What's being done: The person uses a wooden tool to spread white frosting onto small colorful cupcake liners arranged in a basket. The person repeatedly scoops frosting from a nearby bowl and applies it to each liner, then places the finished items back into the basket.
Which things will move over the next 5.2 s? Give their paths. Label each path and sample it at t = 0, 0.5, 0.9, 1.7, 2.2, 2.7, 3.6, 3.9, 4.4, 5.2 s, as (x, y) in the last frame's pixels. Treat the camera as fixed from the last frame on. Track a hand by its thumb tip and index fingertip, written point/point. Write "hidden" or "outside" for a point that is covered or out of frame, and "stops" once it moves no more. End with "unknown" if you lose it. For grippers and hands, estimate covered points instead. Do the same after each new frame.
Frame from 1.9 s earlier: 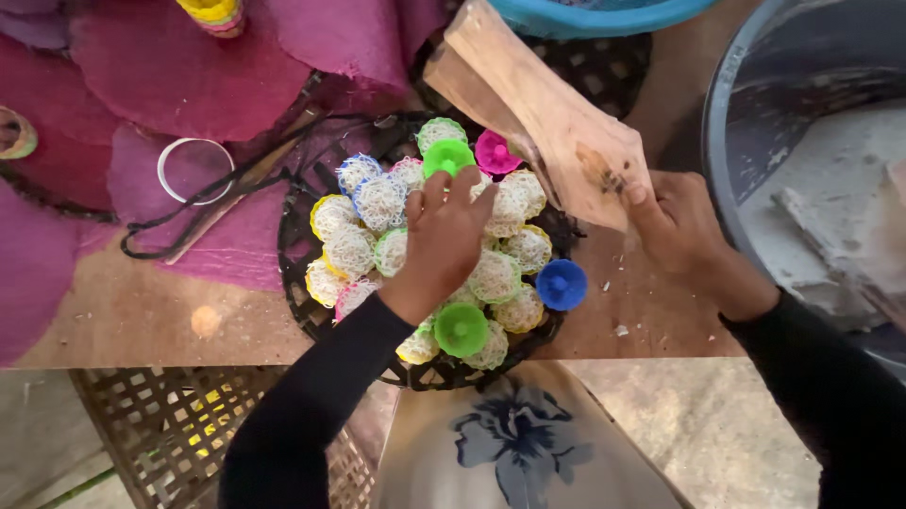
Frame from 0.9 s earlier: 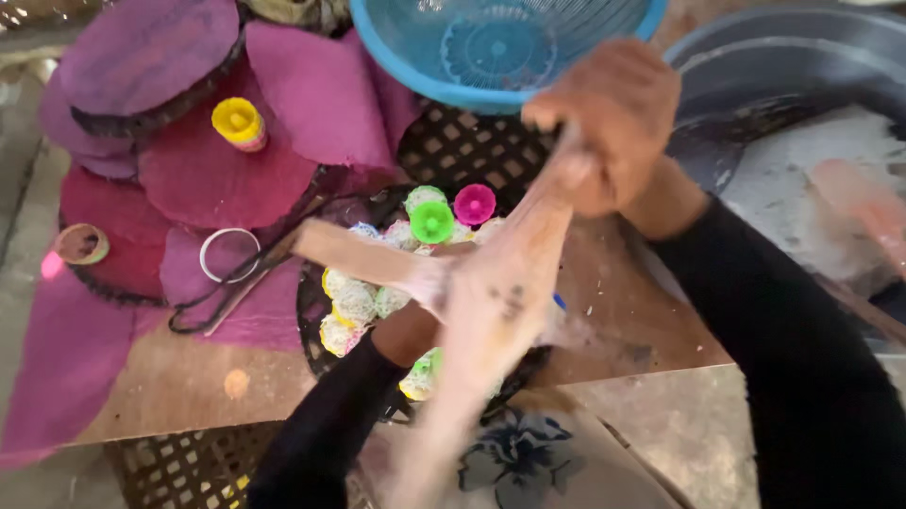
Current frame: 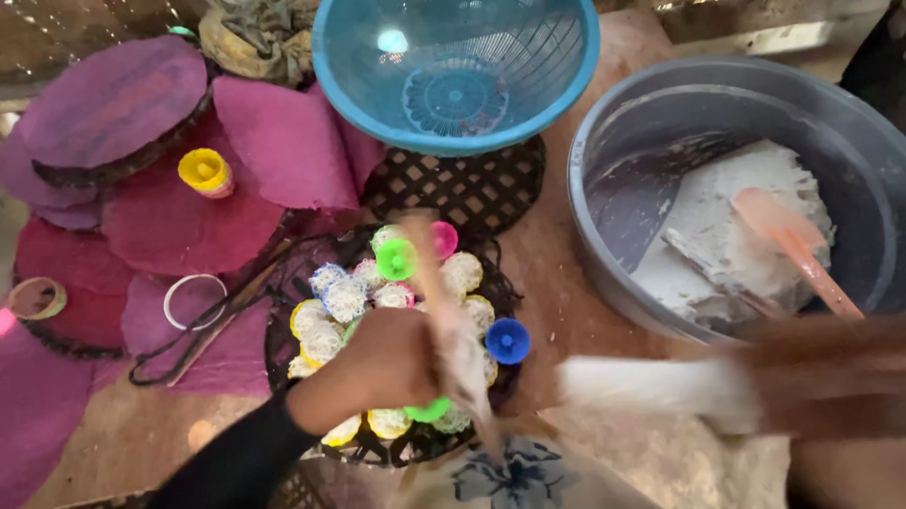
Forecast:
wooden press plunger with white piston: (722, 389) (436, 257) (346, 260) (338, 306) (401, 256) (472, 207) (415, 203) (347, 219) (387, 231) (504, 335)
wooden press holder with brass barrel: (456, 346) (387, 401) (441, 380) (434, 405) (437, 366) (521, 293) (456, 271) (394, 268) (445, 284) (356, 288)
dough knife with dark handle: (736, 287) (736, 287) (754, 289) (748, 288) (772, 328) (692, 295) (497, 283) (513, 341) (539, 326) (736, 301)
left hand: (467, 387)/(457, 356) (384, 356)/(389, 314) (339, 345)/(337, 302) (319, 373)/(307, 329) (404, 322)/(376, 276) (541, 228)/(501, 219) (452, 220)/(498, 233) (374, 208)/(427, 231) (410, 235)/(457, 250) (395, 257)/(425, 247)
right hand: (731, 419)/(754, 402) (594, 310)/(593, 267) (742, 312)/(752, 309) (757, 301)/(723, 284) (780, 344)/(757, 328) (732, 324)/(691, 285) (529, 352)/(525, 302) (567, 404)/(540, 351) (565, 362)/(562, 321) (523, 352)/(511, 318)

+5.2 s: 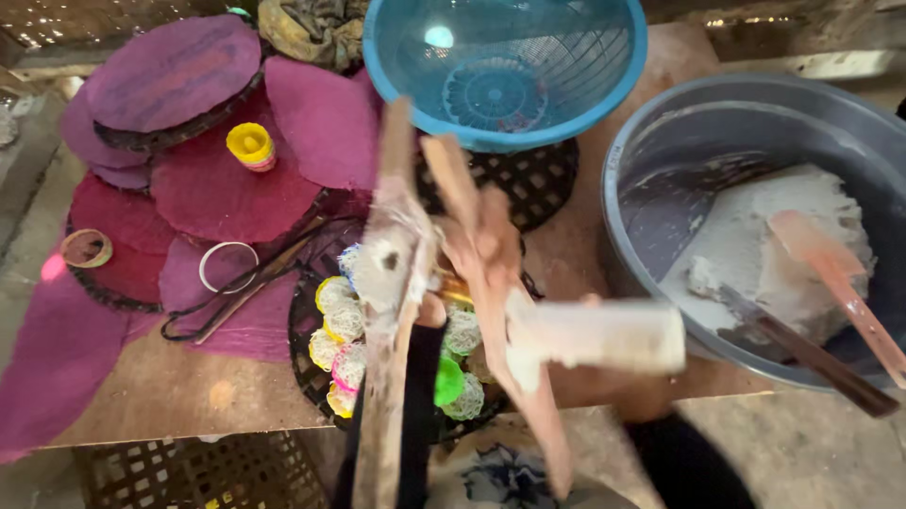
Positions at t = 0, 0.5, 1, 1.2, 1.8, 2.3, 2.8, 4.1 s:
wooden press plunger with white piston: (527, 332) (631, 280) (530, 349) (525, 370) (509, 313) (489, 335) (489, 338) (477, 342)
wooden press holder with brass barrel: (391, 269) (414, 314) (480, 385) (489, 397) (471, 354) (454, 370) (457, 368) (435, 360)
left hand: (431, 242)/(460, 236) (452, 332)/(431, 301) (506, 405)/(493, 385) (521, 414)/(501, 398) (278, 318)/(328, 261) (318, 325)/(337, 328) (331, 318)/(351, 324) (318, 300)/(339, 315)
right hand: (544, 350)/(535, 316) (633, 313)/(595, 260) (545, 425)/(557, 309) (544, 443)/(546, 329) (614, 305)/(621, 341) (564, 326)/(575, 343) (552, 335)/(594, 364) (556, 349)/(609, 361)

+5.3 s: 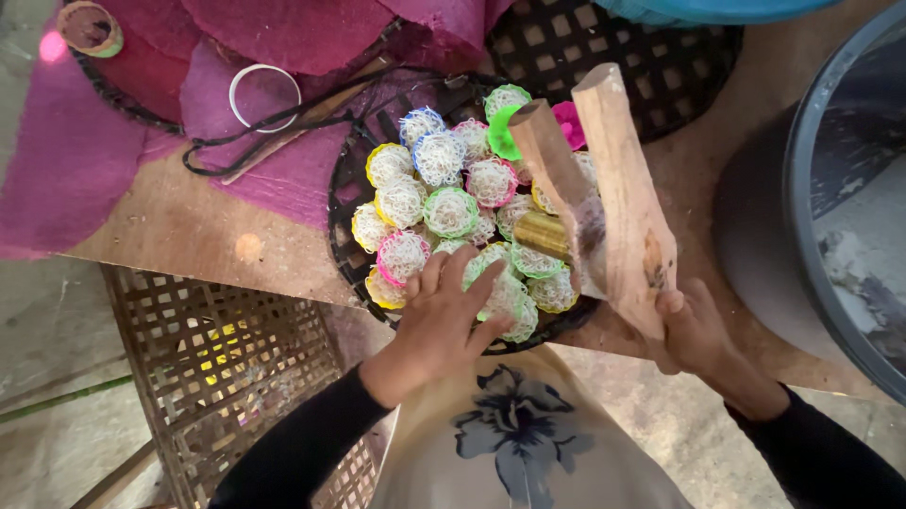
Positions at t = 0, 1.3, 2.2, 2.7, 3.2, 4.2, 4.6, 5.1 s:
wooden press plunger with white piston: (637, 233) (325, 260) (311, 264) (303, 263) (408, 247) (745, 375) outside (691, 168)
wooden press holder with brass barrel: (578, 233) (261, 286) (243, 294) (236, 293) (350, 268) (568, 307) (571, 321) (547, 329)
dough knife with dark handle: (875, 300) (875, 300) (875, 300) (875, 300) (875, 300) (875, 300) (875, 300) (845, 306)
blue plastic mold cup: hidden (602, 271) (600, 272) (603, 262) (503, 228) stops
left hand: (505, 321)/(496, 265) (379, 268)/(368, 249) (363, 266)/(349, 246) (363, 270)/(347, 252) (438, 266)/(412, 237) (522, 319)/(552, 297) (633, 350)/(667, 325) (594, 261)/(545, 196)
right hand: (668, 294)/(634, 317) (541, 311)/(527, 297) (594, 308)/(616, 234) (597, 296)/(627, 212) (588, 217)/(572, 156) (688, 376)/(761, 406) outside (859, 317)/(888, 336)

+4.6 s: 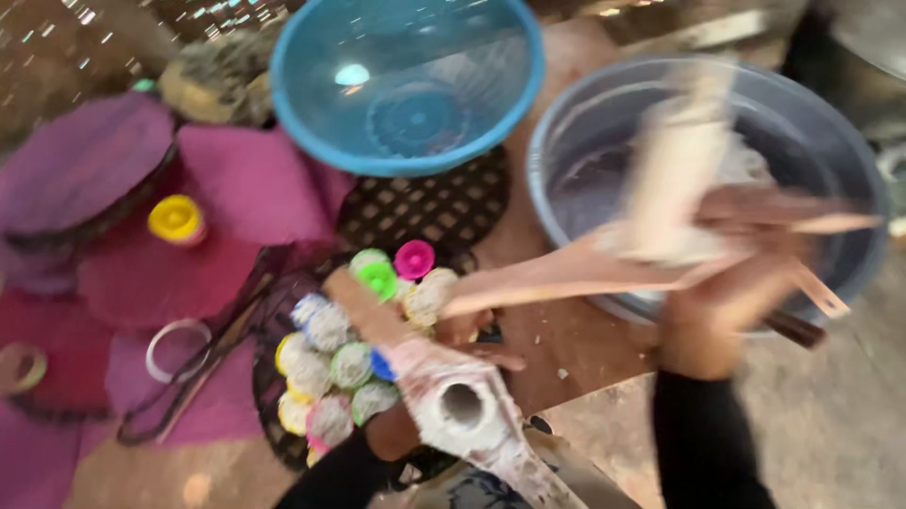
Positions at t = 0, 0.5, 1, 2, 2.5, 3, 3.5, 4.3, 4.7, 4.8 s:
wooden press plunger with white piston: (658, 247) (431, 278) (410, 238) (377, 240) (347, 250) (403, 372) (409, 382) (409, 291) (398, 294) (401, 316)
wooden press holder with brass barrel: (457, 406) (389, 425) (464, 303) (426, 302) (401, 287) (207, 368) (248, 338) (338, 444) (356, 452) (246, 429)
dough knife with dark handle: (786, 325) (686, 280) (661, 292) (522, 311) (511, 348) (634, 305) (545, 331) (546, 301) (622, 269) (691, 245)
left hand: (517, 402)/(520, 371) (411, 361)/(334, 343) (476, 277)/(437, 263) (432, 258)/(430, 237) (372, 234)/(410, 204) (260, 352)/(245, 309) (287, 326)/(288, 292) (388, 380)/(350, 370) (410, 402)/(373, 378) (356, 423)/(322, 392)
right hand: (820, 212)/(792, 198) (695, 283)/(722, 286) (752, 320)/(721, 282) (558, 351)/(558, 320) (551, 384)/(546, 358) (669, 318)/(655, 294) (576, 330)/(560, 307) (575, 308)/(562, 291) (657, 295)/(646, 279) (735, 276)/(734, 263)

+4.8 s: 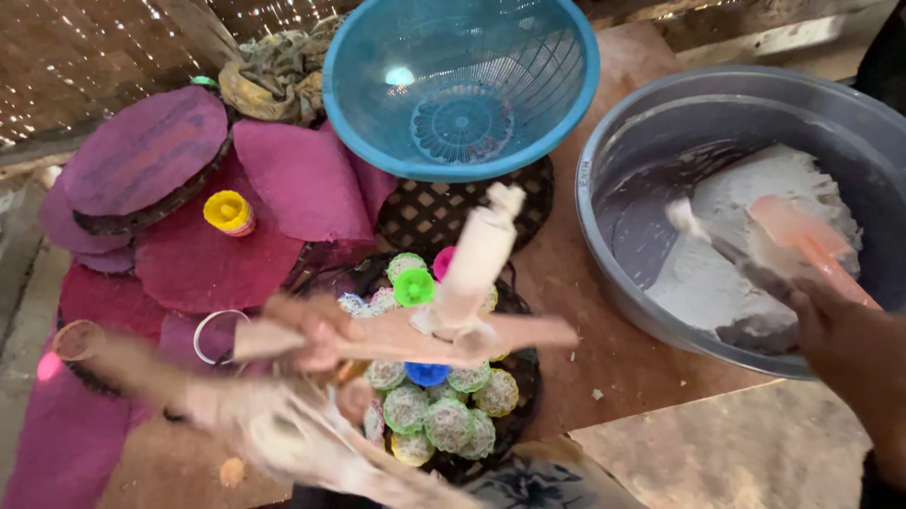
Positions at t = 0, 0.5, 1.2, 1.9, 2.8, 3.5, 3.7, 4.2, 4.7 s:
wooden press plunger with white piston: (446, 328) (522, 384) (556, 370) (557, 282) (489, 325) (455, 330) (466, 327) (463, 334) (526, 326)
wooden press holder with brass barrel: (290, 431) (364, 310) (459, 401) (456, 339) (447, 348) (415, 353) (425, 348) (416, 355) (482, 345)
dough knife with dark handle: (750, 269) (745, 290) stops
left hand: (396, 434)/(365, 400) (437, 308)/(440, 282) (484, 416)/(467, 400) (277, 349)/(306, 231) (294, 290)/(322, 281) (282, 291)/(311, 281) (300, 288)/(327, 280) (295, 293)/(319, 283) (386, 276)/(410, 251)
right hand: (798, 306)/(798, 291) (535, 385)/(508, 361) (549, 436)/(539, 326) (613, 305)/(602, 319) (563, 320)/(561, 329) (523, 339)/(554, 362) (528, 335)/(568, 361) (527, 347)/(554, 363) (570, 357)/(574, 366)

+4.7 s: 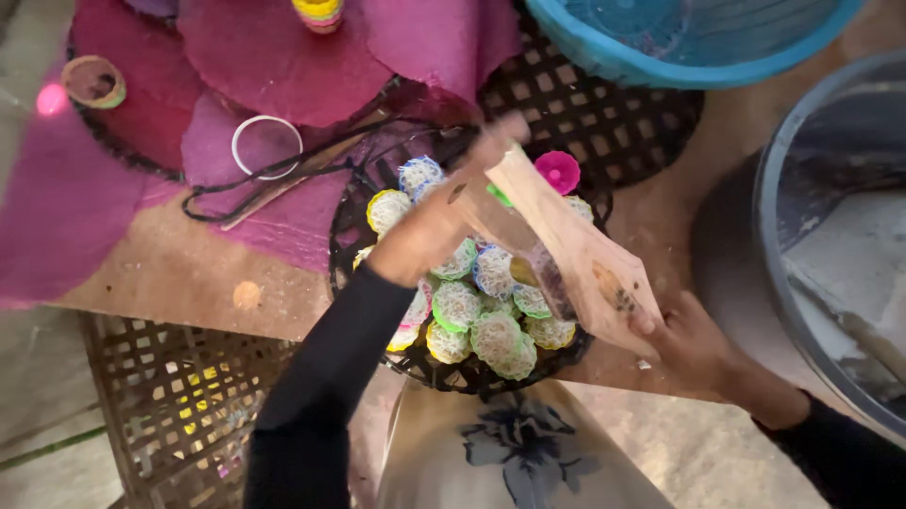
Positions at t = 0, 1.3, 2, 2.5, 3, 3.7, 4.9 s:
wooden press plunger with white piston: (595, 269) (623, 230) (280, 283) (289, 291) (274, 277) (277, 268) (275, 262)
wooden press holder with brass barrel: (538, 269) (567, 223) (241, 336) (248, 341) (242, 328) (248, 319) (246, 313)
left hand: (495, 154)/(523, 136) (479, 260)/(475, 200) (352, 281)/(306, 256) (347, 289)/(302, 266) (337, 281)/(288, 257) (339, 274)/(315, 253) (342, 267)/(316, 246)
right hand: (635, 318)/(622, 326) (642, 288)/(614, 295) (537, 273)/(521, 248) (535, 258)/(514, 242) (545, 265)/(526, 251) (549, 272)/(524, 248) (527, 277)/(517, 243)

